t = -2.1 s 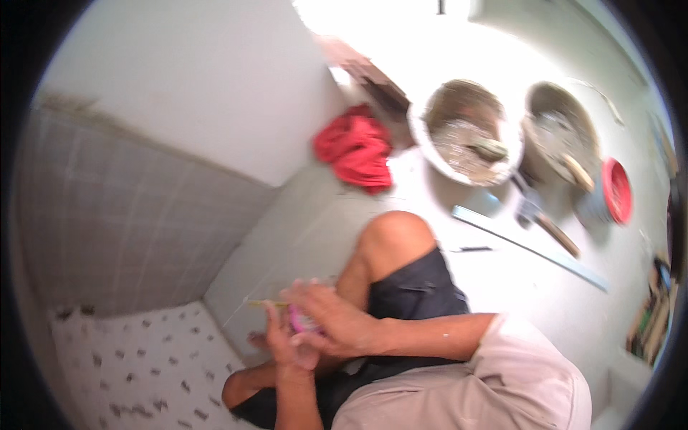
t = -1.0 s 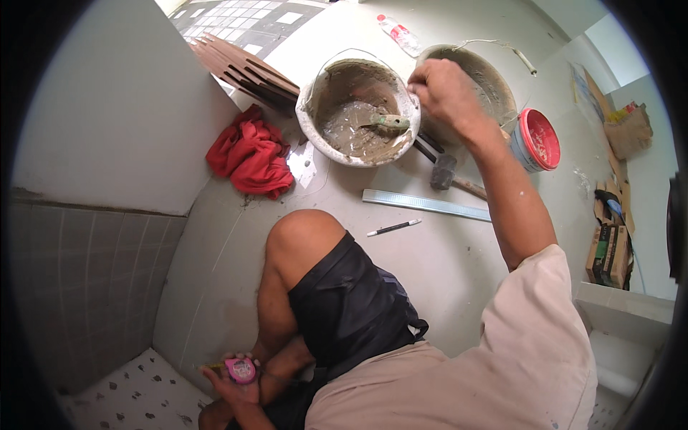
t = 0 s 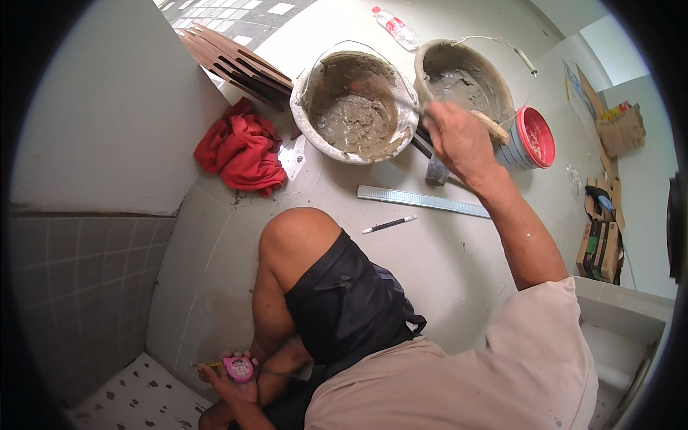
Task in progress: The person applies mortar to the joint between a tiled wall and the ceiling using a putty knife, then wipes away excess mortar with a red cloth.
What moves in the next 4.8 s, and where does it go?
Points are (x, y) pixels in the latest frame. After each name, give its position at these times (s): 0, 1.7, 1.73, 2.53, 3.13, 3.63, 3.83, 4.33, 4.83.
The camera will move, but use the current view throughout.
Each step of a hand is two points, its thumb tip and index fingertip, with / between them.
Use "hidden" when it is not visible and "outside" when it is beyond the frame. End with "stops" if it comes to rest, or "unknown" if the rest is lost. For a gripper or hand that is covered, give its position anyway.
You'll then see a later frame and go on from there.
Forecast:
pink tape measure: (239, 369) (215, 380) stops
green-handled putty knife: (414, 106) (454, 76) (453, 75) (441, 101) (475, 99) (467, 116) (451, 104) (453, 98) (459, 98)
left hand: (198, 364)/(227, 355) (186, 378)/(204, 369) (186, 379)/(204, 370) (185, 373)/(204, 367) (188, 374)/(206, 368) (188, 371)/(205, 367) (187, 371)/(204, 367) (189, 374)/(206, 369) (188, 376)/(206, 371)
right hand: (429, 116)/(429, 105) (471, 80)/(469, 84) (473, 79)/(471, 84) (459, 103)/(453, 101) (499, 107)/(494, 107) (494, 120)/(494, 126) (472, 109)/(469, 114) (469, 105)/(466, 106) (479, 107)/(474, 105)

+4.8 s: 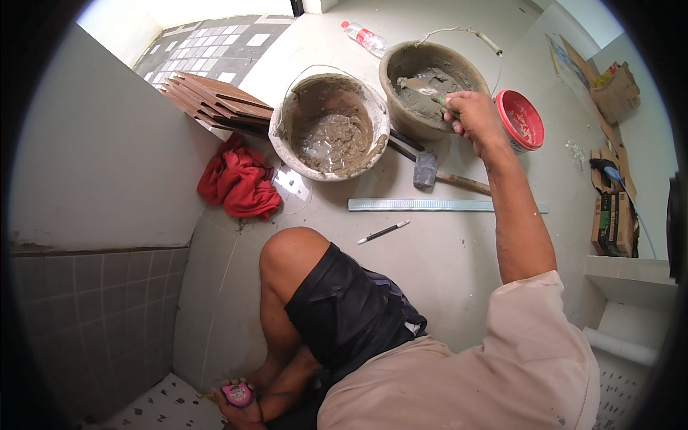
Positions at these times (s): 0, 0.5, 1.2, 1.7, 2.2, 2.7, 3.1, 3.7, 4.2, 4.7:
pink tape measure: (238, 395) (232, 408) outside stops
green-handled putty knife: (433, 95) (369, 72) (25, 234) hidden hidden hidden hidden hidden hidden hidden
left hand: (211, 388)/(226, 382) (204, 409)/(217, 401) outside outside stops
right hand: (447, 101)/(443, 100) (375, 108)/(377, 83) (42, 224)/(25, 219) unknown

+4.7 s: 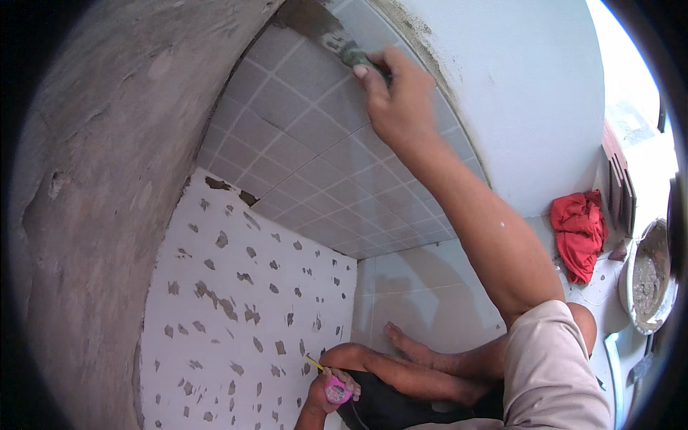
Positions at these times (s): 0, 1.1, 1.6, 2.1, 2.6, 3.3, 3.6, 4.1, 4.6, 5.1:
green-handled putty knife: (341, 46) (317, 66) (314, 14) (310, 10) (404, 1) (345, 57) (369, 11) outside (414, 16) outside
right hand: (363, 69)/(371, 65) (343, 76)/(346, 66) outside outside (434, 21)/outside (383, 62)/(374, 38) (401, 30)/(395, 7) (424, 18)/(416, 11) (436, 28)/(428, 13) outside

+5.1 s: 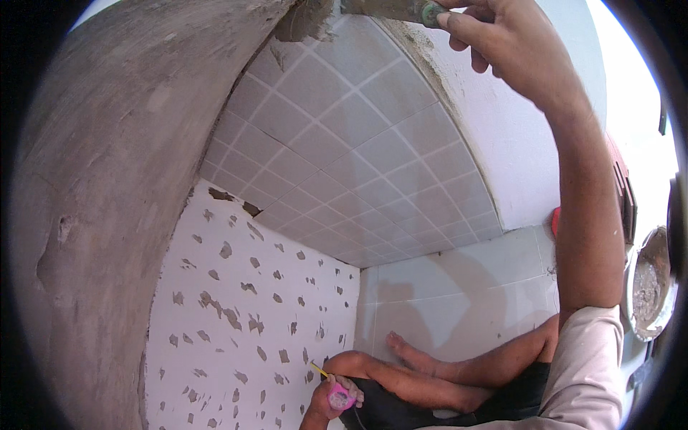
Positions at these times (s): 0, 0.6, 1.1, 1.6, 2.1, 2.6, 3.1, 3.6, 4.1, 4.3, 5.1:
pink tape measure: (341, 398) (340, 399) (342, 398) (339, 394) (339, 388) (366, 387) (344, 407) (341, 402) (343, 405) (344, 406) (347, 400)
green-handled putty knife: (411, 10) (357, 12) (351, 13) (315, 105) hidden (645, 315) stops
red cloth: (556, 223) (556, 223) (556, 223) (556, 223) (556, 223) (556, 223) (597, 249) (579, 243) (493, 175) (391, 185) (424, 113)
left hand: (325, 376)/(346, 387) (326, 377)/(346, 388) (326, 377)/(346, 388) (325, 372)/(344, 383) (320, 370)/(338, 381) (368, 362)/(376, 371) (335, 385)/(350, 398) (333, 378)/(350, 391) (335, 382)/(351, 394) (336, 385)/(351, 397) (343, 382)/(353, 394)
right hand: (448, 15)/(439, 15) outside (404, 6)/(393, 7) (360, 97)/(356, 85) unknown

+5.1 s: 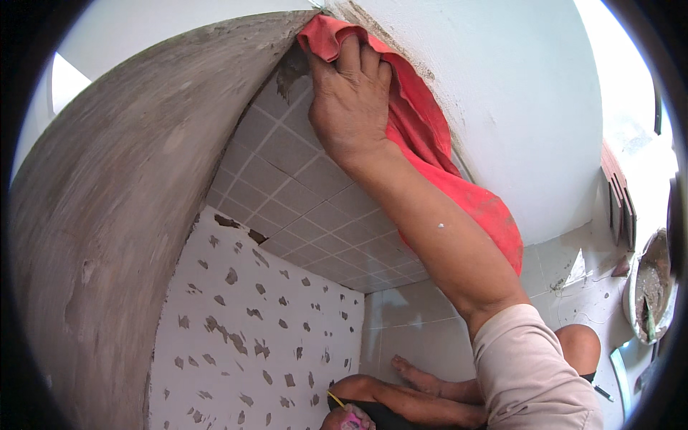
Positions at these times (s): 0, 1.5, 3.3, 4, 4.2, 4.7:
red cloth: (426, 140) (473, 272) (377, 110) (359, 132) (370, 123) (374, 126)
right hand: (332, 82)/(315, 47) (457, 281)/(463, 272) (304, 126)/(293, 93) (304, 116)/(281, 107) (297, 115)/(286, 98) (319, 133)/(312, 103)

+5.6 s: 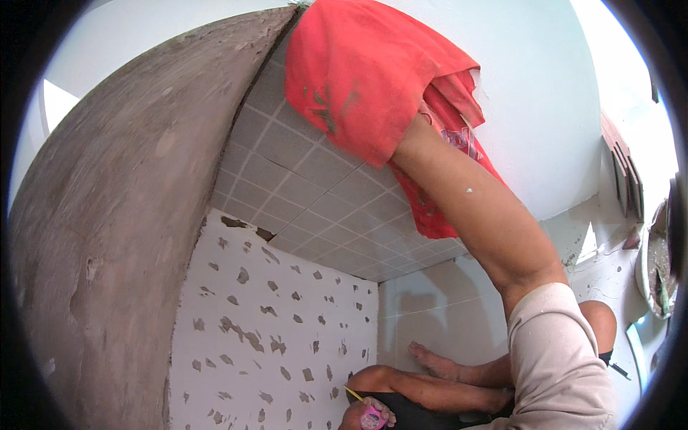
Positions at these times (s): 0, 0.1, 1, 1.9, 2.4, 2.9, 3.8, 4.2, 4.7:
red cloth: (385, 86) (384, 86) (400, 86) (380, 93) (403, 212) (430, 264) (357, 110) (407, 93) (499, 213)
right hand: (317, 86)/(302, 45) (318, 79)/(303, 37) (328, 85)/(316, 39) (320, 87)/(314, 58) (319, 225)/(312, 214) (386, 210)/(403, 232) (296, 104)/(291, 81) (350, 91)/(348, 80) (476, 207)/(477, 204)

